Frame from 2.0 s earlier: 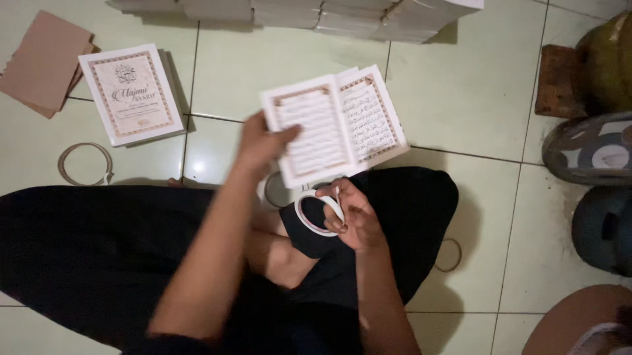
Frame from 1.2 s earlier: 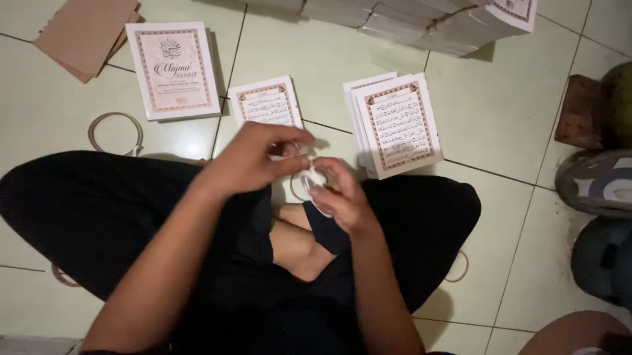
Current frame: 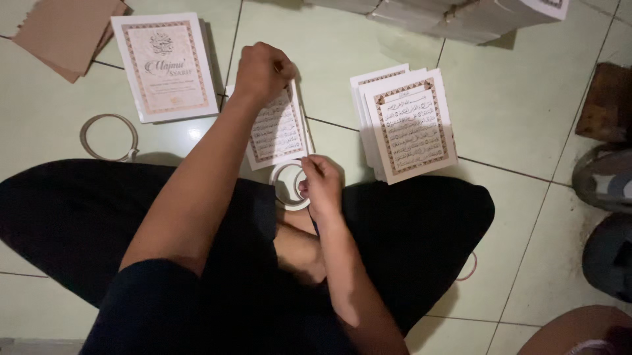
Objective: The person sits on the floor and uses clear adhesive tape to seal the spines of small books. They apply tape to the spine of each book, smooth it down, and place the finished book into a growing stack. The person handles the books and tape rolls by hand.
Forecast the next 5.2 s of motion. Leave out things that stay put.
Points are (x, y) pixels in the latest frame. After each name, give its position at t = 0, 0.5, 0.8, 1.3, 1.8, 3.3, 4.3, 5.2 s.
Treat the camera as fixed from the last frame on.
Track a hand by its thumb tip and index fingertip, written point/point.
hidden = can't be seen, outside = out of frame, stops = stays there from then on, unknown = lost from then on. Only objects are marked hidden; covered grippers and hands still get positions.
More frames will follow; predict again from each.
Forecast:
white tape roll: (292, 185) (291, 185) (292, 185) (293, 183) (294, 182) (295, 181) (328, 193) (317, 191)
small white book: (272, 122) (272, 122) (272, 122) (272, 122) (272, 122) (272, 122) (255, 131) (244, 118)
left hand: (276, 74)/(291, 77) (287, 70)/(294, 76) (291, 70)/(294, 70) (288, 70)/(292, 73) (287, 69)/(291, 72) (312, 141)/(309, 98) (305, 131)/(286, 98) (257, 106)/(252, 69)
right hand: (304, 160)/(304, 161) (308, 155)/(307, 160) (308, 157)/(307, 159) (308, 154)/(308, 160) (310, 155)/(310, 161) (311, 155)/(311, 154) (342, 168)/(342, 168) (330, 163)/(330, 163)

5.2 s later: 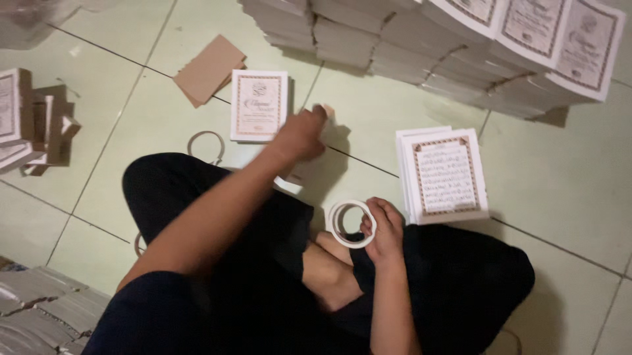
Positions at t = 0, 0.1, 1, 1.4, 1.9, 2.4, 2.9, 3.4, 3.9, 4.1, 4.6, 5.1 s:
white tape roll: (353, 224) (354, 225) (357, 224) (358, 224) (355, 224) (352, 223) (362, 235) (349, 224) (349, 222) (340, 222) (338, 216) (334, 210)
small white book: (304, 150) (314, 137) (276, 114) (279, 113) (261, 103) stops
small white book: (445, 177) (445, 177) (445, 177) (445, 177) (445, 177) (445, 177) (440, 175) (343, 137) (334, 150) stops
left hand: (316, 143)/(318, 115) (311, 132)/(310, 105) (252, 106)/(225, 79) (265, 151)/(268, 95) (242, 134)/(233, 102) (305, 148)/(290, 97) (432, 178)/(406, 161) (341, 133)/(330, 119) (330, 167)/(323, 141) (345, 186)/(349, 187) (337, 189)/(344, 188) (333, 173)/(337, 167)
right hand: (368, 201)/(369, 201) (370, 203)/(370, 203) (372, 204)/(376, 209) (373, 202)/(377, 207) (370, 204)/(372, 209) (366, 202)/(367, 201) (368, 200)/(363, 202) (358, 210)/(358, 201) (365, 203)/(361, 197) (346, 208)/(346, 200) (342, 202)/(345, 189) (336, 194)/(342, 174)

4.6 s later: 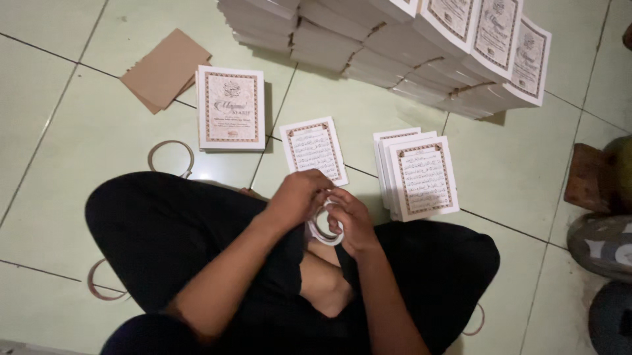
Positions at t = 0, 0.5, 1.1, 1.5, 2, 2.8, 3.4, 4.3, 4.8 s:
white tape roll: (327, 222) (323, 216) (324, 217) (332, 214) (339, 212) (330, 213) stops
left hand: (326, 196)/(332, 194) (322, 180)/(324, 173) (326, 197)/(326, 176) (328, 184)/(330, 178) (330, 180)/(332, 178) (330, 152)/(334, 146) (326, 117)/(332, 115) (327, 121)/(333, 118) (331, 118)/(334, 114)
right hand: (327, 207)/(328, 193) (323, 200)/(326, 179) (322, 205)/(325, 179) (330, 199)/(329, 194) (338, 192)/(336, 192) (341, 187)/(338, 188) (345, 185)/(342, 187) (344, 188)/(342, 188) (343, 191)/(341, 191)

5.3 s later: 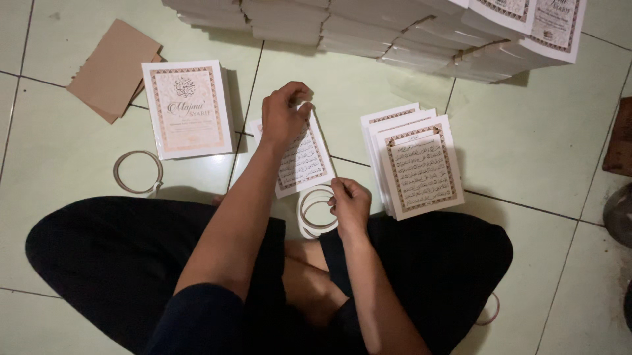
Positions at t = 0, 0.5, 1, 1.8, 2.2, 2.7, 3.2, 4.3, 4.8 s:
white tape roll: (318, 210) (318, 209) (318, 208) (326, 210) (332, 223) (341, 248) (339, 241) (338, 234) (371, 219)
small white book: (293, 151) (293, 151) (293, 151) (293, 151) (293, 151) (286, 150) (262, 123) (183, 105) (185, 105)
left hand: (308, 106)/(309, 95) (306, 105)/(311, 102) (310, 117)/(313, 103) (335, 179)/(317, 108) (330, 176)/(336, 133) (322, 180)/(325, 159) (278, 89)/(281, 76) (168, 138)/(165, 134) (198, 153)/(151, 101)
right hand: (333, 181)/(331, 182) (334, 180)/(332, 183) (336, 180)/(335, 179) (339, 183)/(339, 182) (336, 193)/(338, 189) (348, 213)/(346, 213) (344, 206)/(343, 210) (341, 201)/(343, 202) (398, 198)/(396, 198)

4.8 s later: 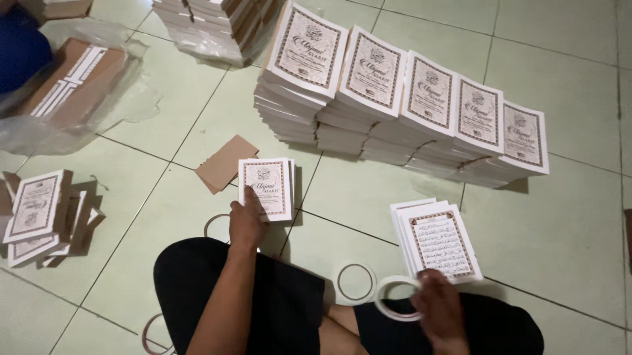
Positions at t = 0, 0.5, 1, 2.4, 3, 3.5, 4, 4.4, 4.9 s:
white tape roll: (400, 298) (506, 287) (481, 274) (387, 310) (377, 317) (380, 322) (387, 316) (391, 304) (383, 305)
small white book: (441, 246) (441, 246) (434, 248) (357, 245) stops
stack of small white books: (433, 243) (433, 243) (431, 244) (356, 240) stops
left hand: (265, 224)/(245, 185) (374, 241)/(359, 228) (436, 245)/(412, 241) (385, 279)/(393, 274) (369, 289)/(360, 265) (375, 305)/(371, 277) (367, 240)/(368, 233) (372, 206)/(372, 200) (368, 201)/(371, 200)
right hand: (424, 279)/(422, 279) (519, 259)/(527, 255) (457, 226)/(455, 241) (384, 295)/(387, 280) (365, 311)/(368, 286) (370, 327)/(376, 295) (394, 299)/(394, 293) (403, 279)/(400, 281) (399, 281)/(398, 281)

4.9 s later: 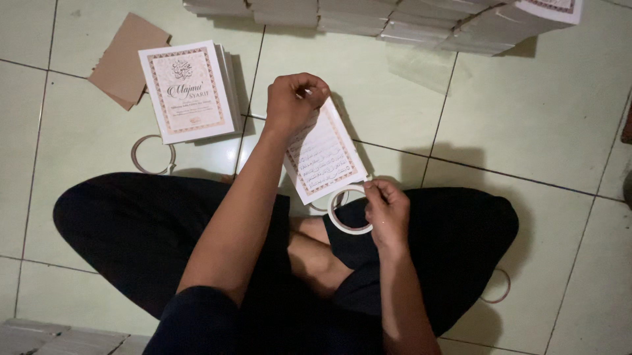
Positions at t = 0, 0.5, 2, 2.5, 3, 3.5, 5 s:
white tape roll: (352, 210) (352, 208) (354, 208) (352, 207) (357, 204) (377, 204) (378, 198)
small white book: (320, 152) (320, 152) (320, 152) (320, 152) (320, 152) (315, 150) (169, 87)
left hand: (325, 91)/(329, 90) (327, 93)/(329, 88) (322, 96)/(331, 97) (317, 108)/(325, 104) (365, 146)/(332, 91) (351, 184)/(356, 148) (184, 112)/(142, 96)
right hand: (368, 183)/(367, 183) (371, 184)/(369, 184) (374, 181)/(373, 184) (372, 177)/(371, 177) (372, 177)/(370, 180) (403, 175)/(399, 179) (405, 176)/(400, 179)

